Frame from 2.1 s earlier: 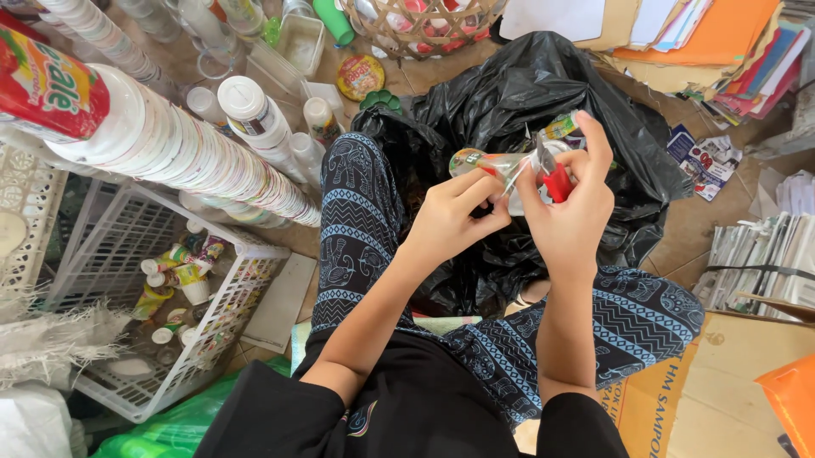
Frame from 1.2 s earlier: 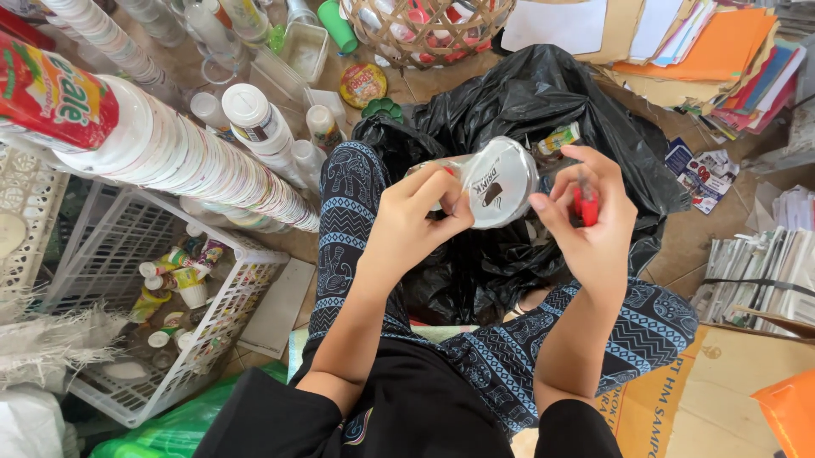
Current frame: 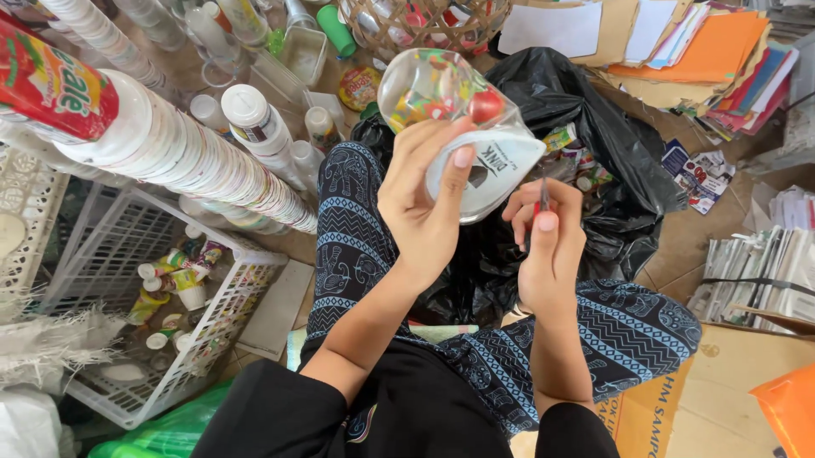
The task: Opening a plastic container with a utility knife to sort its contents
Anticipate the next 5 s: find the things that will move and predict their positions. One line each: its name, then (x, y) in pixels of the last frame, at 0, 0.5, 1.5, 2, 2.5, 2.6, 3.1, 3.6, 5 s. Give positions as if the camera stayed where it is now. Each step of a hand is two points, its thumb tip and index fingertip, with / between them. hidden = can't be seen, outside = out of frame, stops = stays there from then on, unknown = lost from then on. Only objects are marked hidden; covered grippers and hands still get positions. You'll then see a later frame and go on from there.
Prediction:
clear plastic cup with colorful print: (453, 114) (457, 109) (454, 126) (436, 134) (432, 138) (430, 142) (410, 139) (411, 138) (406, 144)
red utility knife: (540, 211) (541, 188) (535, 183) (521, 180) (516, 176) (510, 180) (493, 187) (499, 219) (497, 225)
white film lid printed DRINK: (489, 170) (495, 163) (504, 173) (491, 170) (483, 176) (473, 183) (453, 182) (461, 181) (423, 184)
left hand: (472, 149)/(464, 121) (480, 142)/(488, 119) (485, 160)/(500, 148) (467, 157)/(484, 143) (462, 166)/(477, 153) (448, 167)/(464, 153) (426, 168)/(444, 155) (437, 176)/(455, 165) (396, 157)/(403, 141)
right hand: (552, 212)/(526, 187) (548, 194)/(521, 188) (543, 189)/(517, 199) (529, 187)/(515, 201) (527, 184)/(505, 206) (523, 182)/(500, 210) (504, 185)/(482, 216) (512, 180)/(484, 216) (498, 181)/(473, 227)

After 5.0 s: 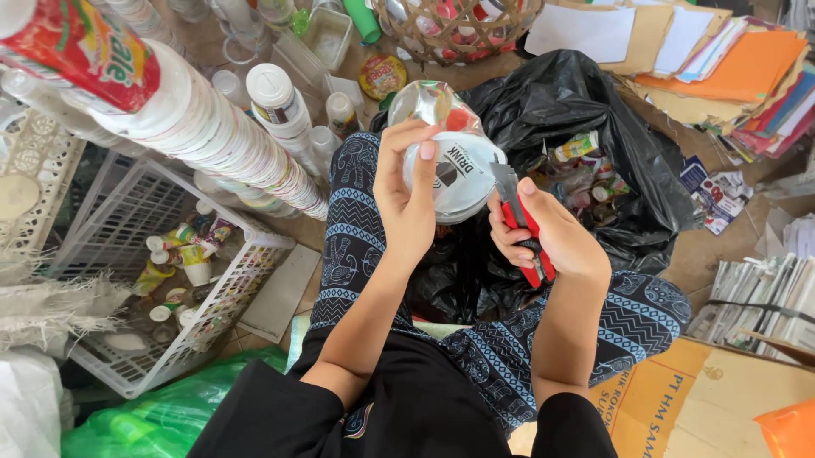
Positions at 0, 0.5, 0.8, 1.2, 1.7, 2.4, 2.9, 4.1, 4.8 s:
clear plastic cup with colorful print: (441, 132) (403, 130) (405, 130) (408, 123) (415, 137) (416, 142) (423, 139) (434, 133) (448, 149)
red utility knife: (521, 223) (493, 179) (497, 185) (504, 183) (508, 184) (514, 178) (515, 169) (514, 178) (518, 184)
white film lid printed DRINK: (453, 174) (447, 168) (440, 169) (452, 173) (468, 182) (479, 183) (479, 180) (481, 167) (473, 169)
left hand: (429, 144)/(437, 129) (422, 155)/(430, 140) (401, 153)/(410, 137) (417, 163)/(433, 151) (427, 175)/(444, 170) (444, 183)/(463, 184) (443, 173)/(465, 173) (471, 154)/(485, 146) (445, 146)/(454, 133)
right hand: (527, 178)/(495, 223) (504, 182)/(496, 170) (512, 188)/(490, 180) (510, 188)/(491, 198) (515, 188)/(503, 209) (520, 185)/(509, 208) (517, 177)/(508, 191) (492, 166)/(505, 178) (491, 171)/(525, 213)

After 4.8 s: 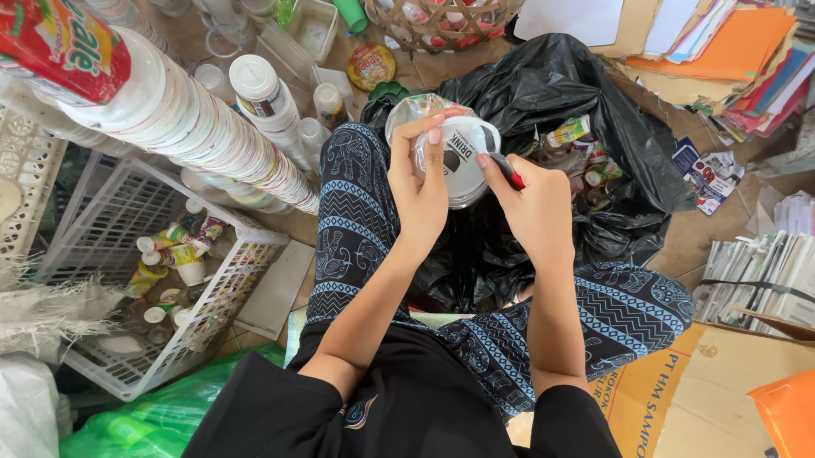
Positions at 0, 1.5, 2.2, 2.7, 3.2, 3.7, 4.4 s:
clear plastic cup with colorful print: (436, 137) (490, 134) (489, 130) (490, 126) (484, 119) (475, 137) (480, 151)
red utility knife: (507, 170) (552, 185) (527, 179) (525, 182) (514, 185) (528, 187) (583, 161)
white film lid printed DRINK: (461, 156) (492, 136) (525, 131) (519, 132) (521, 130) (498, 140) (540, 135)
left hand: (432, 135)/(440, 121) (455, 156)/(445, 121) (489, 174)/(480, 156) (485, 170)/(474, 158) (486, 171)/(480, 168) (442, 158)/(424, 140) (441, 171)/(454, 132)
right hand: (480, 159)/(515, 200) (516, 172)/(535, 171) (486, 157)/(502, 157) (484, 159)/(498, 157) (487, 159)/(489, 158) (515, 156)/(511, 156) (581, 129)/(573, 137)

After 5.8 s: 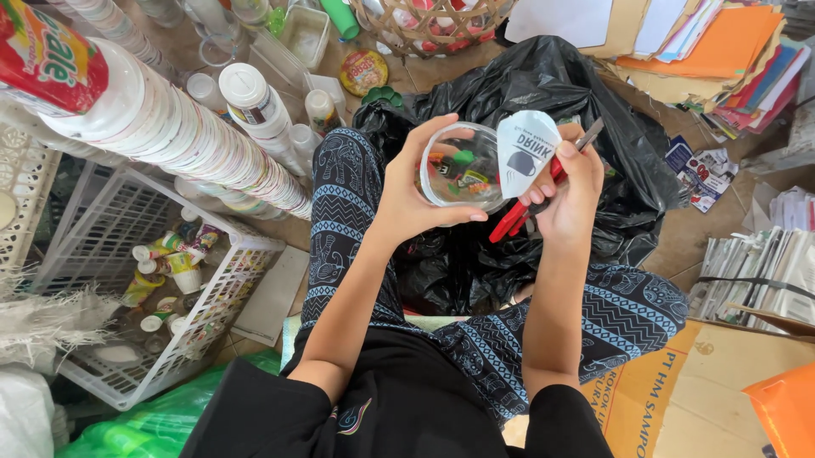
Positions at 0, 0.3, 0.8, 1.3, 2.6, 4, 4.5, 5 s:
clear plastic cup with colorful print: (460, 165) (449, 157) (437, 172) (445, 164) (434, 131) (445, 147) (428, 147) (417, 143)
red utility knife: (545, 182) (555, 189) (513, 230) (549, 216) (507, 193) hidden (458, 199) (458, 201)
white film lid printed DRINK: (525, 151) (453, 150) (438, 174) (445, 174) (487, 106) (476, 109) hidden hidden
left hand: (489, 220)/(453, 114) (473, 193)/(421, 117) (478, 243)/(409, 144) (476, 225)/(414, 158) (468, 179)/(462, 155) (433, 170)/(449, 184) (417, 173)/(433, 175) (421, 172)/(422, 168)
right hand: (567, 146)/(554, 136) (566, 178)/(552, 145) (517, 228)/(495, 211) (504, 201)/(504, 175) (504, 173)/(490, 156) (496, 162)/(486, 151) (434, 196)/(429, 189) (451, 209)/(458, 213)

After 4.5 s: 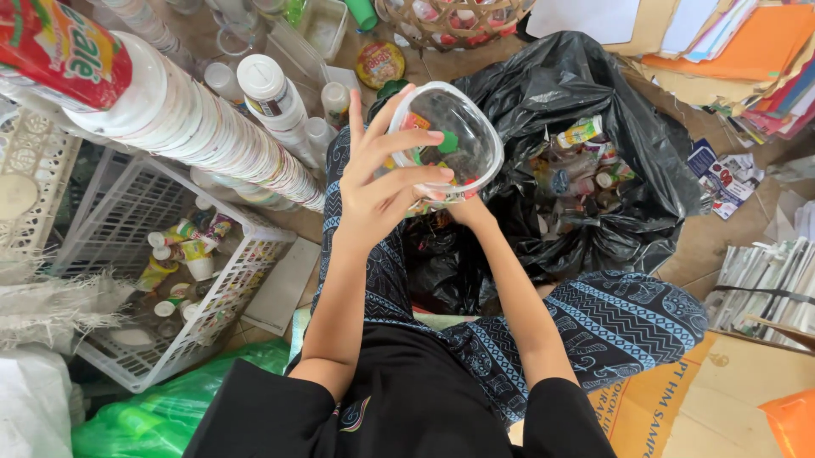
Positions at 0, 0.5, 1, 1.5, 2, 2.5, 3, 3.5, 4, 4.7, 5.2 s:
clear plastic cup with colorful print: (443, 145) (432, 141) (407, 129) (414, 124) (406, 115) (418, 132) (445, 141) (497, 155) (487, 138) (491, 151) (502, 156)
red utility knife: (469, 195) (468, 197) (448, 235) (454, 225) (461, 213) (465, 198) (506, 156) (577, 188) (556, 212) (571, 194) (564, 188)
left hand: (431, 171)/(447, 174) (435, 170)/(436, 167) (412, 157)/(418, 148) (413, 154)/(421, 145) (413, 144)/(414, 132) (420, 162)/(426, 154) (454, 183)/(456, 172) (489, 194)/(501, 182) (468, 180)/(473, 156) (460, 166)/(459, 130) (443, 167)/(462, 131)
right hand: (444, 192)/(439, 184) (460, 205)/(467, 208) (444, 240)/(445, 230) (460, 227)/(466, 219) (458, 223)/(471, 219) (462, 214)/(463, 201) (481, 132)/(478, 140) (546, 172)/(551, 174) (555, 173)/(548, 184) (594, 165)/(583, 129) (503, 220)/(567, 107)

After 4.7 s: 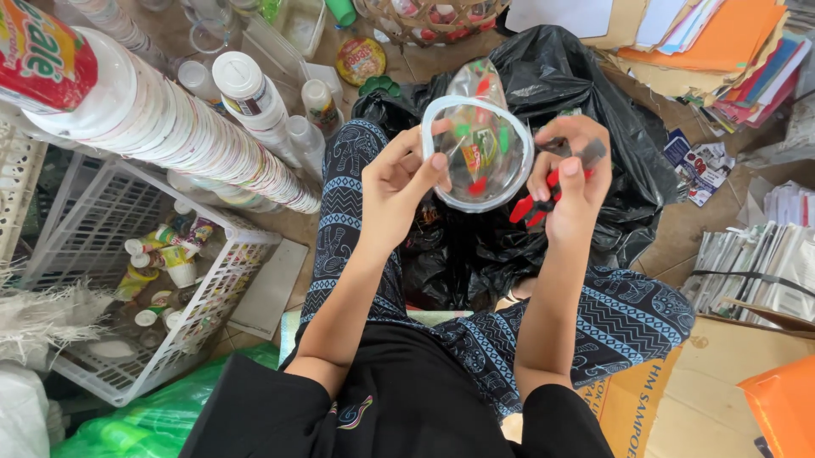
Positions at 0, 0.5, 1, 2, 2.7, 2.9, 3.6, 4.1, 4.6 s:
clear plastic cup with colorful print: (476, 142) (487, 148) (485, 146) (491, 144) (494, 170) (511, 126) (489, 80) (514, 75) (499, 114)
red utility knife: (555, 184) (548, 179) (557, 171) hidden (578, 173) (582, 177) (575, 198) (593, 197) (579, 195)
left hand: (447, 158)/(444, 122) (429, 160)/(447, 123) (432, 154)/(442, 125) (492, 243)/(469, 103) (499, 221)/(483, 126) (490, 172)/(431, 117) (490, 105)/(469, 49) (516, 126)/(527, 103) (497, 146)/(513, 121)
right hand: (578, 155)/(566, 120) (490, 212)/(550, 98) (498, 207)/(536, 138) (494, 203)/(520, 148) (537, 154)/(544, 133) (556, 141)/(572, 134) (624, 166)/(586, 158) (565, 185)/(585, 177) (546, 174)/(573, 185)

